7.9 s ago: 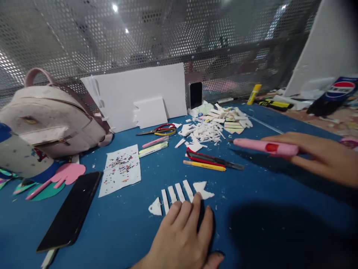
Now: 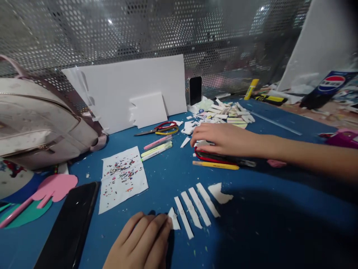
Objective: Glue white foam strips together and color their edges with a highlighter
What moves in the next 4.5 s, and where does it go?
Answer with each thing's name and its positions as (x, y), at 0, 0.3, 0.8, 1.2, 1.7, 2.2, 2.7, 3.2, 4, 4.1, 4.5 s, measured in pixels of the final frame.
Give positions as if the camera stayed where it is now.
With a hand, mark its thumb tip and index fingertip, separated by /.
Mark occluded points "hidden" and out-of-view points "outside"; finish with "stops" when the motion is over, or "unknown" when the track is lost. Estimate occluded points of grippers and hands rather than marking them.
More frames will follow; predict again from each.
orange-yellow highlighter pen: (216, 165) (216, 165) (210, 165) (205, 165) (198, 136) (202, 156) (203, 161) (179, 193) (182, 165) (184, 164) (188, 163)
right hand: (199, 147)/(195, 149) (191, 154)/(189, 154) (198, 165)/(202, 163) (204, 165)/(207, 163) (201, 146)/(207, 150) (201, 162)/(199, 166) (199, 167)/(199, 172) (175, 202)/(176, 209) (186, 166)/(188, 165) (189, 165)/(190, 163) (189, 132)/(187, 131)

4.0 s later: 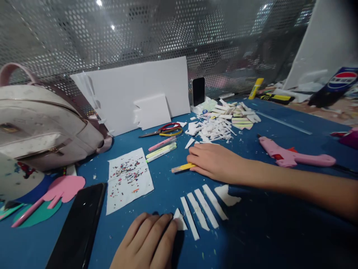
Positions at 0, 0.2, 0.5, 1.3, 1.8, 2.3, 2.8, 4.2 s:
left hand: (164, 240)/(178, 221) (162, 236)/(178, 219) (163, 214)/(176, 198) (171, 128)/(166, 125) (150, 124)/(146, 124) (146, 126)/(143, 126) (168, 118)/(166, 120) unknown
right hand: (192, 168)/(193, 166) (194, 166)/(195, 165) (193, 133)/(191, 132) (168, 125)/(166, 120) (173, 118)/(172, 113) (173, 115)/(173, 113) (161, 115)/(159, 116) (172, 131)/(170, 127)

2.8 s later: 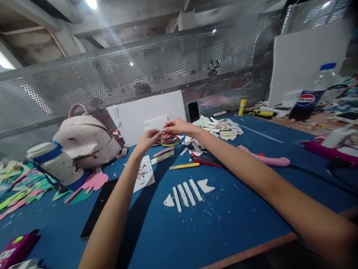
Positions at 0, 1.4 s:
right hand: (160, 131)/(160, 132) (169, 142)/(168, 139)

